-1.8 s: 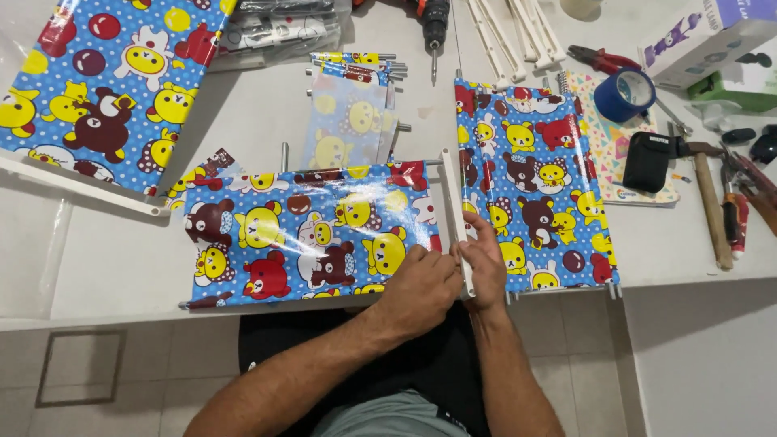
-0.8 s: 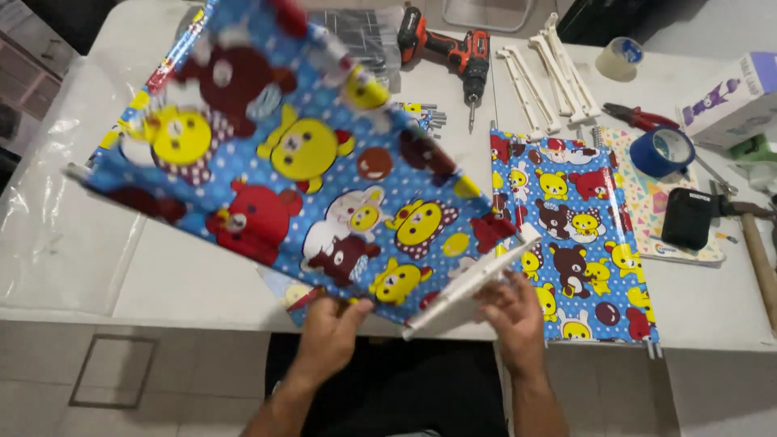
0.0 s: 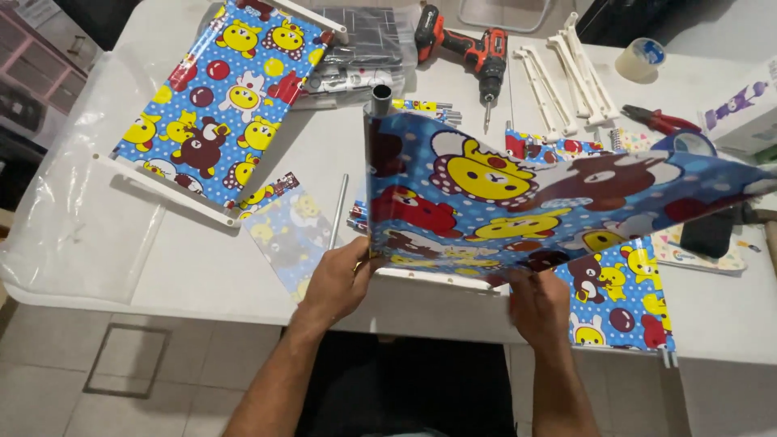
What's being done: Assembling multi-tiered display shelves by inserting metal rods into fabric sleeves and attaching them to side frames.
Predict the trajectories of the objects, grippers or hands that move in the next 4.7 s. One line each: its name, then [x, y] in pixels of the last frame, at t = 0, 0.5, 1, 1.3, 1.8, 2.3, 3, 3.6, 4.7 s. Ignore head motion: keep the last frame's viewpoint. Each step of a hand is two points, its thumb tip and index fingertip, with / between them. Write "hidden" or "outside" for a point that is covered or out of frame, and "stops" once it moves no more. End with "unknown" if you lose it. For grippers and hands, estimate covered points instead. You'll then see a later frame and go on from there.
blue cartoon fabric shelf panel with rods: [498, 212] [505, 211] [498, 208] [529, 174] [371, 241] [359, 253] [360, 240] [373, 246] [355, 256]
white plastic side frame: [435, 280] [436, 279] [434, 279] [373, 303] [304, 269] [243, 239] stops
white plastic side frame: [537, 93] [537, 93] [537, 93] [537, 93] [537, 93] [539, 75] [596, 251] [554, 306] [516, 279]
left hand: [383, 258]/[381, 259] [381, 256]/[380, 257] [380, 258]/[380, 256] [345, 217]/[353, 195] [327, 179]/[336, 164] [378, 314]/[378, 310] [433, 205]/[439, 192] [464, 191]/[460, 194] [459, 195]/[450, 206]
right hand: [514, 275]/[508, 288] [505, 267]/[501, 281] [501, 268]/[496, 282] [501, 305]/[510, 274] [453, 378]/[427, 361] [543, 119]/[553, 114] [599, 265]/[555, 273] [560, 264]/[572, 228] [516, 237]/[521, 198]

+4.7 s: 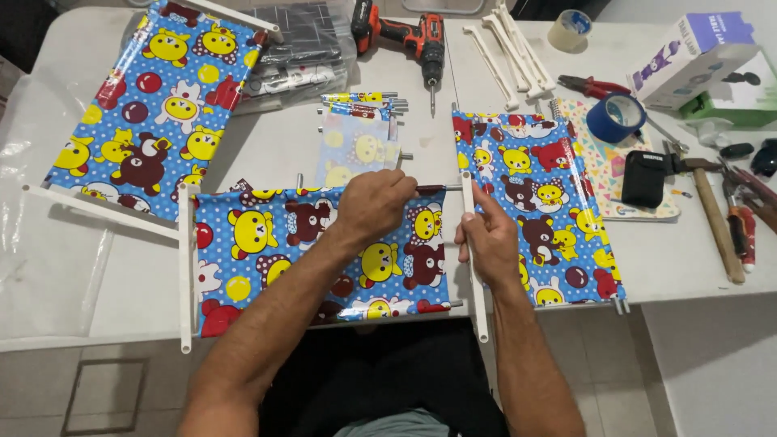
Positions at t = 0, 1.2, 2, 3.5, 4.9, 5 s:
blue cartoon fabric shelf panel with rods: [318, 257] [326, 259] [329, 246] [356, 254] [389, 282] [386, 280]
white plastic side frame: [186, 267] [194, 264] [202, 250] [221, 247] [209, 288] [210, 296]
white plastic side frame: [474, 257] [462, 252] [461, 240] [479, 248] [555, 273] [545, 279]
left hand: [411, 184]/[406, 195] [454, 305]/[458, 298] [464, 302]/[460, 287] [235, 291]/[216, 280] [155, 227]/[198, 200] [153, 232]/[190, 230]
right hand: [470, 217]/[471, 179] [465, 270]/[466, 247] [468, 255]/[474, 241] [474, 274]/[475, 252] [620, 213]/[565, 191] [615, 220]/[583, 220]

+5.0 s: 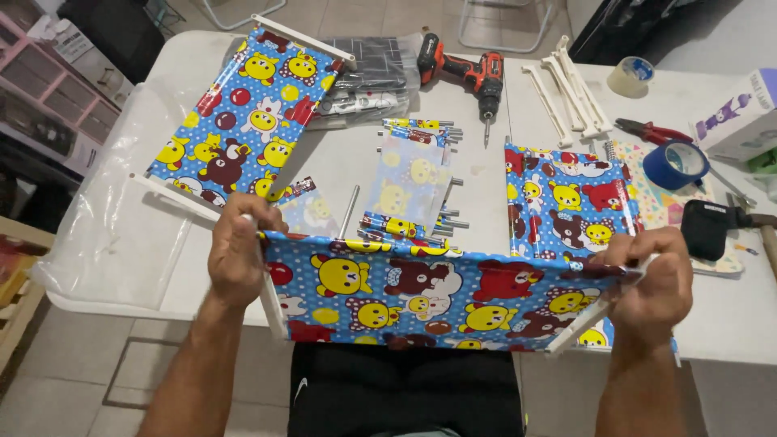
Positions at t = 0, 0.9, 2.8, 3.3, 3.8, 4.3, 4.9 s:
blue cartoon fabric shelf panel with rods: [431, 291] [409, 230] [259, 131] stops
white plastic side frame: [270, 285] [239, 229] [223, 219] stops
white plastic side frame: [589, 313] [571, 211] [333, 47] stops
blue cartoon fabric shelf panel with rods: [577, 204] [577, 204] [577, 204] [577, 204] [613, 243] [610, 249] [616, 177]
white plastic side frame: [548, 106] [548, 106] [539, 74] [615, 93] [658, 219] [654, 214] [745, 219]
left hand: [243, 219]/[268, 222] [261, 253]/[270, 247] [211, 282]/[200, 264] [282, 253]/[268, 253] [553, 281]/[547, 258] [558, 277]/[541, 243] [459, 207]/[463, 188]
right hand: [671, 259]/[636, 256] [654, 224]/[650, 196] [560, 129]/[567, 129] [611, 176]/[609, 169] [626, 267]/[644, 262] [625, 270]/[644, 261] [629, 242]/[624, 227]

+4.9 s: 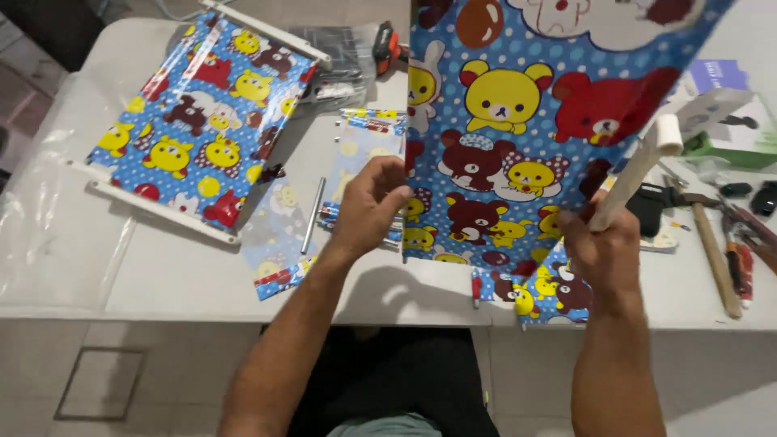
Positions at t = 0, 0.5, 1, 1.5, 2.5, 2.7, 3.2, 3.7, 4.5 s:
blue cartoon fabric shelf panel with rods: [516, 140] [435, 183] [442, 175] [348, 244] [336, 238] [335, 235] [337, 234] [334, 237] [322, 235]
white plastic side frame: [631, 176] [503, 213] [498, 226] [441, 323] [491, 260] [486, 259] [476, 262] [471, 261] [451, 239]
left hand: [407, 190]/[410, 171] [338, 227]/[339, 209] [325, 222]/[331, 209] [310, 187]/[320, 190] [430, 212]/[437, 195] [438, 202]/[441, 190] [440, 197]/[441, 193] [440, 198]/[438, 199] [437, 284]/[433, 286]
right hand: [564, 217]/[561, 203] [456, 226]/[470, 248] [459, 247]/[477, 272] [421, 336]/[410, 325] [494, 237]/[497, 219] [492, 225]/[486, 213] [477, 223]/[479, 198] [472, 222]/[477, 195] [444, 283]/[457, 262]

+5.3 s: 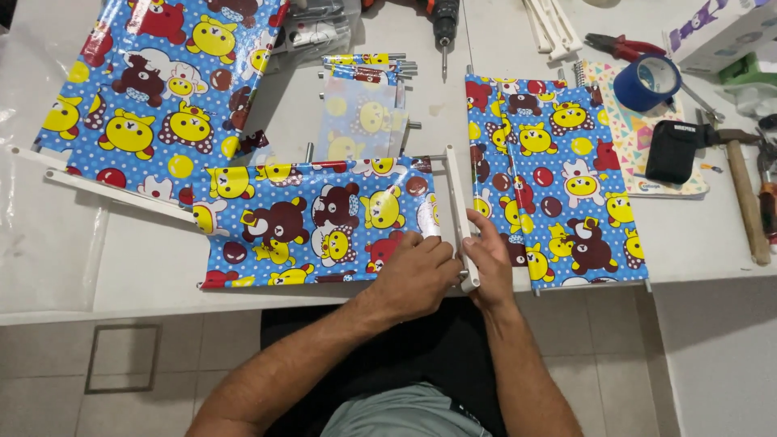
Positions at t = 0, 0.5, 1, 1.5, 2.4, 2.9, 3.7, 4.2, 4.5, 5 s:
blue cartoon fabric shelf panel with rods: [318, 223] [324, 229] [321, 229] [308, 249] [437, 145] [431, 142] [366, 213] [351, 218] [340, 241] [347, 218]
white plastic side frame: [461, 216] [464, 218] [463, 219] [463, 241] [394, 220] [392, 226] [224, 247] [206, 222] stops
white plastic side frame: hidden hidden hidden hidden hidden hidden hidden outside outside [577, 145]
left hand: [465, 276]/[451, 272] [463, 279]/[454, 278] [458, 282]/[454, 284] [398, 305]/[398, 294] [331, 229]/[330, 226] [328, 218]/[323, 220] [278, 149]/[293, 144] [367, 247]/[368, 232] [375, 285]/[372, 293] [395, 235]/[399, 219]
right hand: [468, 241]/[469, 213] [470, 247]/[473, 212] [463, 252]/[470, 216] [450, 286]/[466, 246] [455, 190]/[462, 153] [457, 210]/[458, 209] [383, 328]/[377, 289] [553, 57]/[552, 56] [534, 34]/[555, 32] [596, 92]/[543, 101]

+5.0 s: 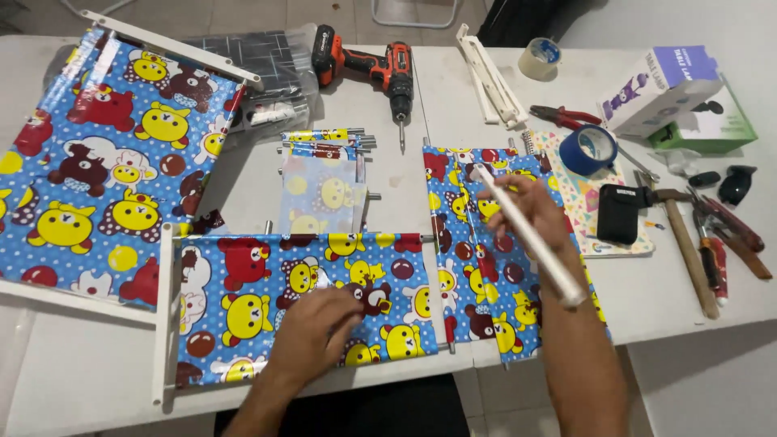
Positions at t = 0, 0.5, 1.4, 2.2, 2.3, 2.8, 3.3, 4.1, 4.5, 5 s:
blue cartoon fabric shelf panel with rods: [306, 306] [305, 309] [293, 306] [287, 301] [284, 304] [273, 307] [277, 307] [280, 299] [286, 291] [329, 304]
white plastic side frame: [163, 313] [163, 313] [163, 313] [163, 313] [163, 313] [110, 315] [117, 317] [131, 302] [136, 295] [158, 276]
white plastic side frame: [529, 234] [476, 321] [449, 317] [434, 297] [436, 298] [431, 306] [436, 294] [432, 291] [431, 290] [483, 286]
left hand: [358, 321]/[362, 303] [425, 243]/[417, 240] [404, 237]/[411, 239] [428, 339]/[430, 334] [428, 352]/[431, 341] [428, 358]/[428, 352] [440, 360]/[438, 337] [438, 358]/[433, 340] [399, 356]/[386, 327] [120, 369]/[164, 358]
right hand: [541, 180]/[495, 185] [470, 265]/[466, 237] [446, 264]/[451, 226] [440, 332]/[448, 301] [444, 328]/[451, 298] [441, 320]/[447, 307] [449, 313]/[465, 308] [444, 309]/[462, 307] [424, 313]/[441, 285] [494, 288]/[474, 280]

